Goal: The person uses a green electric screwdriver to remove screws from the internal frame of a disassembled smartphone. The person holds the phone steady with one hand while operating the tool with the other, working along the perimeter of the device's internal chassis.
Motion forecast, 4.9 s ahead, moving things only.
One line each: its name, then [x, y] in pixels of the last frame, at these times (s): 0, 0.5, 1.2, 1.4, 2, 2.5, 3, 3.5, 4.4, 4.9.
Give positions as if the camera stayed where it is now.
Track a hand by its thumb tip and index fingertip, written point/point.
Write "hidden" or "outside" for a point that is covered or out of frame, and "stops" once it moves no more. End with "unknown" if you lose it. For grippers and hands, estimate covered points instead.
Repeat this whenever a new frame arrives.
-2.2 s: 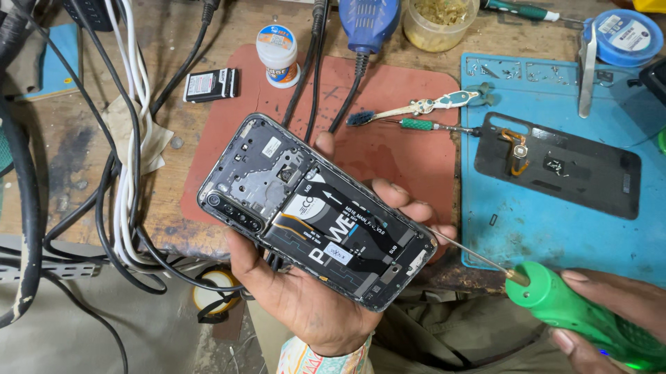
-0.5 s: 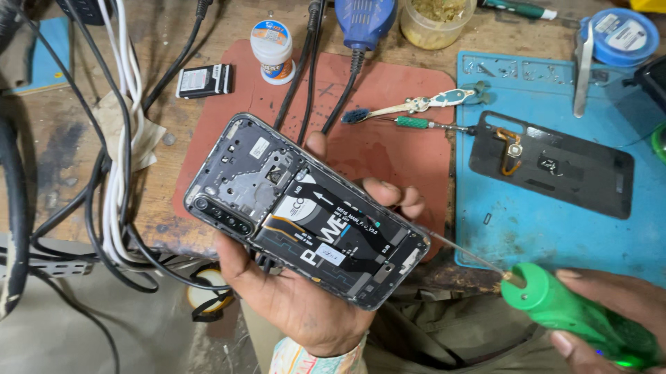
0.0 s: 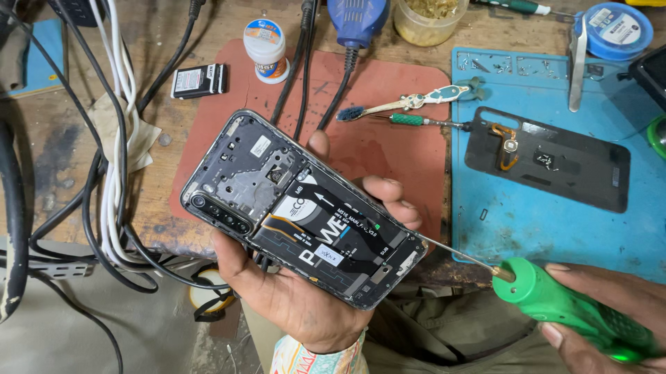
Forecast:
disassembled smartphone: [304, 210] [306, 208] [306, 212] [304, 213] [300, 211] [298, 214] [300, 218] [308, 212] [312, 214] [316, 223]
left hand: [207, 236]/[320, 138] [208, 234]/[325, 140] [208, 237]/[315, 141] [206, 236]/[309, 137] [202, 243]/[303, 133] [204, 248]/[299, 141] [208, 256]/[295, 141] [212, 244]/[316, 137] [214, 243]/[324, 136] [219, 252]/[320, 146]

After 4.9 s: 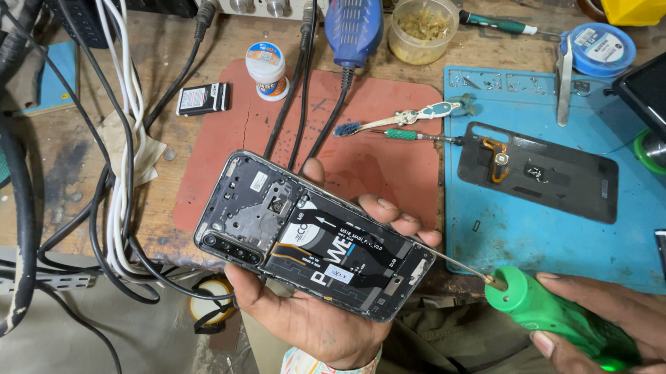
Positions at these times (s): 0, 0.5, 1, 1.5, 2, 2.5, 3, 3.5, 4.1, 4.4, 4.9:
disassembled smartphone: [314, 236] [313, 226] [318, 224] [320, 224] [320, 223] [322, 230] [320, 229] [321, 228] stops
left hand: [222, 264]/[318, 163] [217, 251]/[326, 155] [222, 241]/[334, 153] [226, 240]/[336, 154] [228, 240]/[337, 155] [225, 250]/[336, 163] [222, 253]/[327, 156] [225, 259]/[331, 159] [226, 260]/[330, 159] [224, 261]/[330, 159] [227, 248]/[339, 159]

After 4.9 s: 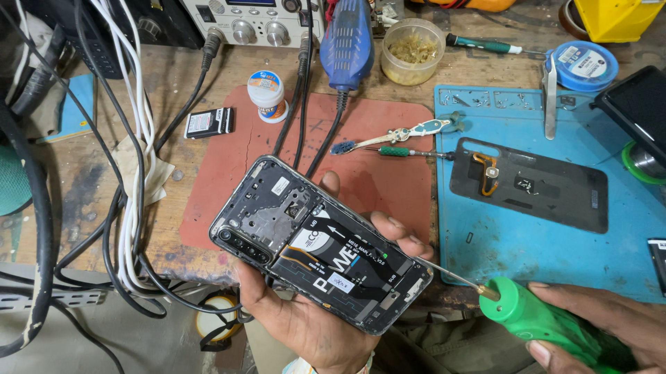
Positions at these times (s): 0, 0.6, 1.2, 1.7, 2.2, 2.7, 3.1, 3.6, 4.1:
disassembled smartphone: [321, 244] [325, 245] [331, 256] [330, 255] [325, 252] [330, 252] [331, 252] [340, 244] [324, 240]
left hand: [229, 264]/[332, 179] [233, 267]/[340, 181] [245, 285]/[330, 189] [242, 280]/[331, 187] [240, 280]/[331, 184] [244, 281]/[337, 185] [247, 281]/[341, 185] [248, 272]/[353, 180] [254, 257]/[339, 184]

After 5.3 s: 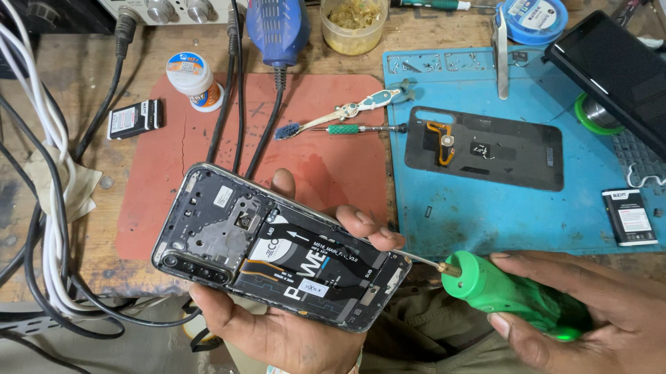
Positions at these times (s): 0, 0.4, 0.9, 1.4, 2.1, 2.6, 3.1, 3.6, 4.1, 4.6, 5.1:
disassembled smartphone: [281, 247] [283, 249] [289, 249] [312, 246] [304, 250] [291, 250] [280, 255] [265, 256] [264, 256] [264, 257] [258, 258]
left hand: [180, 282]/[283, 174] [186, 285]/[285, 177] [194, 289]/[292, 179] [217, 289]/[326, 176] [209, 292]/[304, 186] [195, 288]/[292, 181] [186, 293]/[276, 188] [174, 303]/[261, 187] [174, 309]/[257, 189] [177, 308]/[256, 190] [169, 307]/[245, 189]

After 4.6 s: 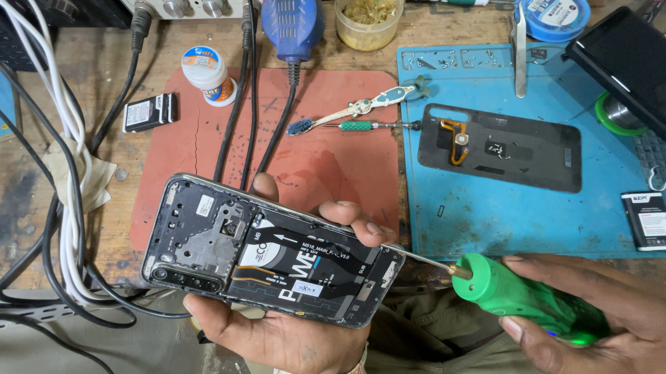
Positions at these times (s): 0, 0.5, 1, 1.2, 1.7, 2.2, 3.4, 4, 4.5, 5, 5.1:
disassembled smartphone: [274, 250] [267, 251] [257, 252] [258, 250] [260, 252] [269, 252] [277, 253] [286, 253] [288, 253] [293, 253] [294, 253]
left hand: [187, 299]/[266, 184] [180, 297]/[255, 183] [171, 306]/[247, 189] [173, 301]/[251, 180] [174, 303]/[255, 184] [181, 305]/[262, 182] [190, 305]/[268, 188] [193, 302]/[278, 186] [196, 302]/[280, 185] [202, 298]/[285, 186] [204, 295]/[288, 186]

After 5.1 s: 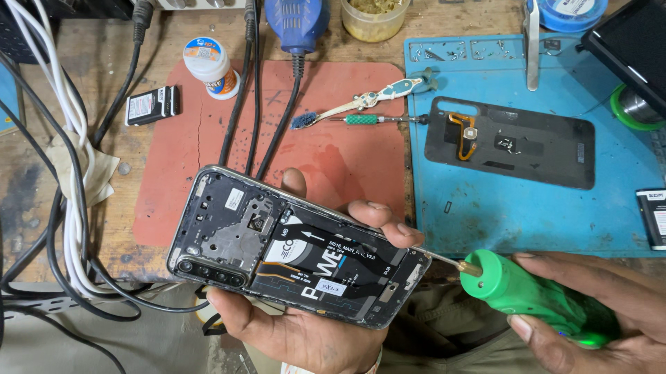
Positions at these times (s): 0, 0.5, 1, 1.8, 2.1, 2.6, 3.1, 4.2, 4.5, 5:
disassembled smartphone: [298, 247] [297, 248] [281, 251] [280, 253] [285, 253] [282, 254] [279, 253] [270, 267] [279, 255] [286, 252]
left hand: [207, 290]/[292, 179] [205, 289]/[292, 176] [194, 299]/[270, 188] [191, 299]/[272, 187] [193, 302]/[276, 184] [192, 303]/[277, 191] [192, 299]/[266, 187] [178, 319]/[253, 196] [186, 297]/[262, 184] [194, 298]/[281, 181]

